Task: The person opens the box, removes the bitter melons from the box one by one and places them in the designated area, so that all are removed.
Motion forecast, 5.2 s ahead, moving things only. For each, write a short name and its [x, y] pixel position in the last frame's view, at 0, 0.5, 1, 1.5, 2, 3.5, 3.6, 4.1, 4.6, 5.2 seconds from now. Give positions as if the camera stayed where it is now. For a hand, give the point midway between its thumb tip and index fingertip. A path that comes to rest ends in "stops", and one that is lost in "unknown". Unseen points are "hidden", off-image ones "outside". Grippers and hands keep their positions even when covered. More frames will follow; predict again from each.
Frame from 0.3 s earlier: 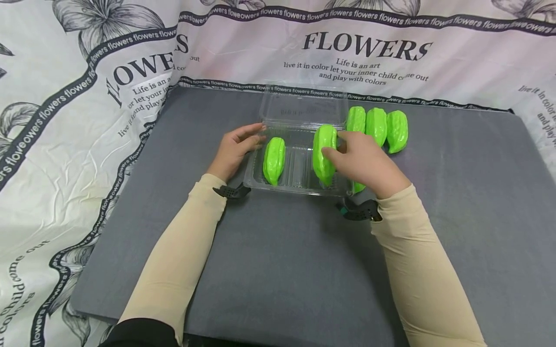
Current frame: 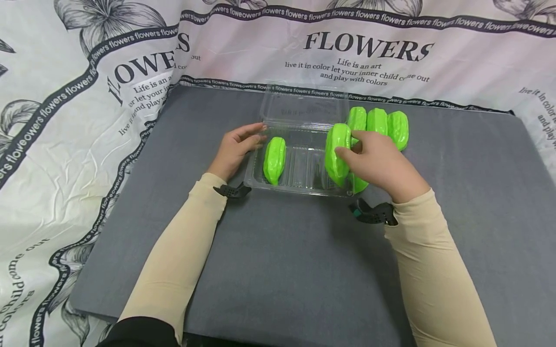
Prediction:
green bitter melon: [338, 154] [358, 158] [376, 160] [385, 165] [386, 169] stops
right hand: [346, 141] [364, 151] [386, 146] [394, 151] [393, 159] [387, 166] [387, 166] [389, 162] [387, 166] [390, 157]

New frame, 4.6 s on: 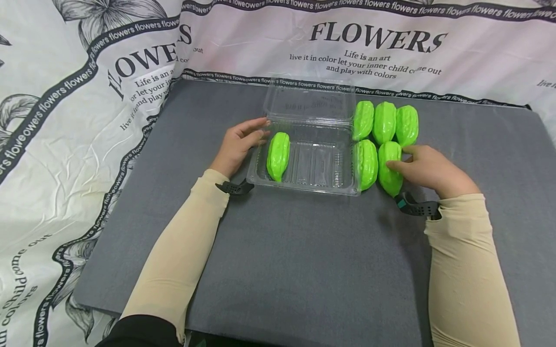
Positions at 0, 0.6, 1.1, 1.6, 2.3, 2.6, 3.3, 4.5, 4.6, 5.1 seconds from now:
right hand: [395, 163] [398, 154] [401, 153] [404, 152] [397, 138] [385, 138] [340, 132] [292, 133] [293, 134] [287, 145]

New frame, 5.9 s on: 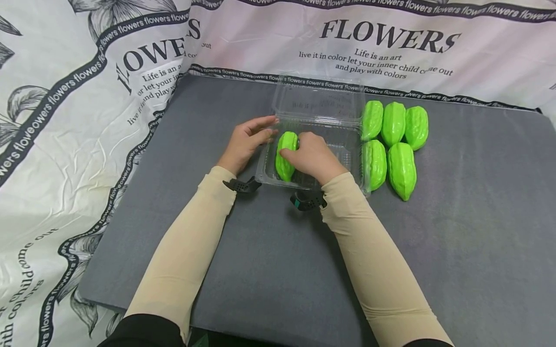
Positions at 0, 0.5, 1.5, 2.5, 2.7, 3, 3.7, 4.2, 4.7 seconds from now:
green bitter melon: [287, 156] [289, 153] [298, 150] [351, 145] [367, 145] [389, 149] [417, 154] [431, 157] [438, 161]
right hand: [293, 152] [295, 147] [305, 138] [360, 131] [376, 131] [400, 132] [431, 139] [444, 140] [450, 146]

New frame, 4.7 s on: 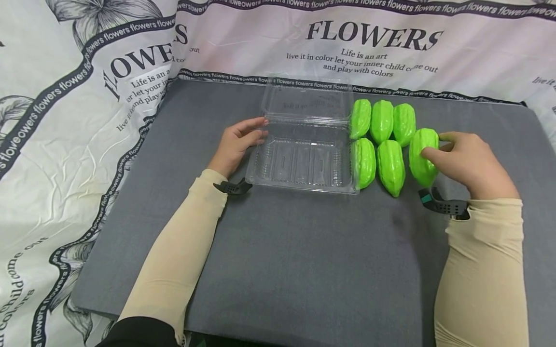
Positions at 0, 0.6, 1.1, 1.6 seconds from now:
green bitter melon: [424, 157] [418, 166] [412, 170] [412, 170]
right hand: [435, 142] [424, 155] [420, 158] [419, 157]

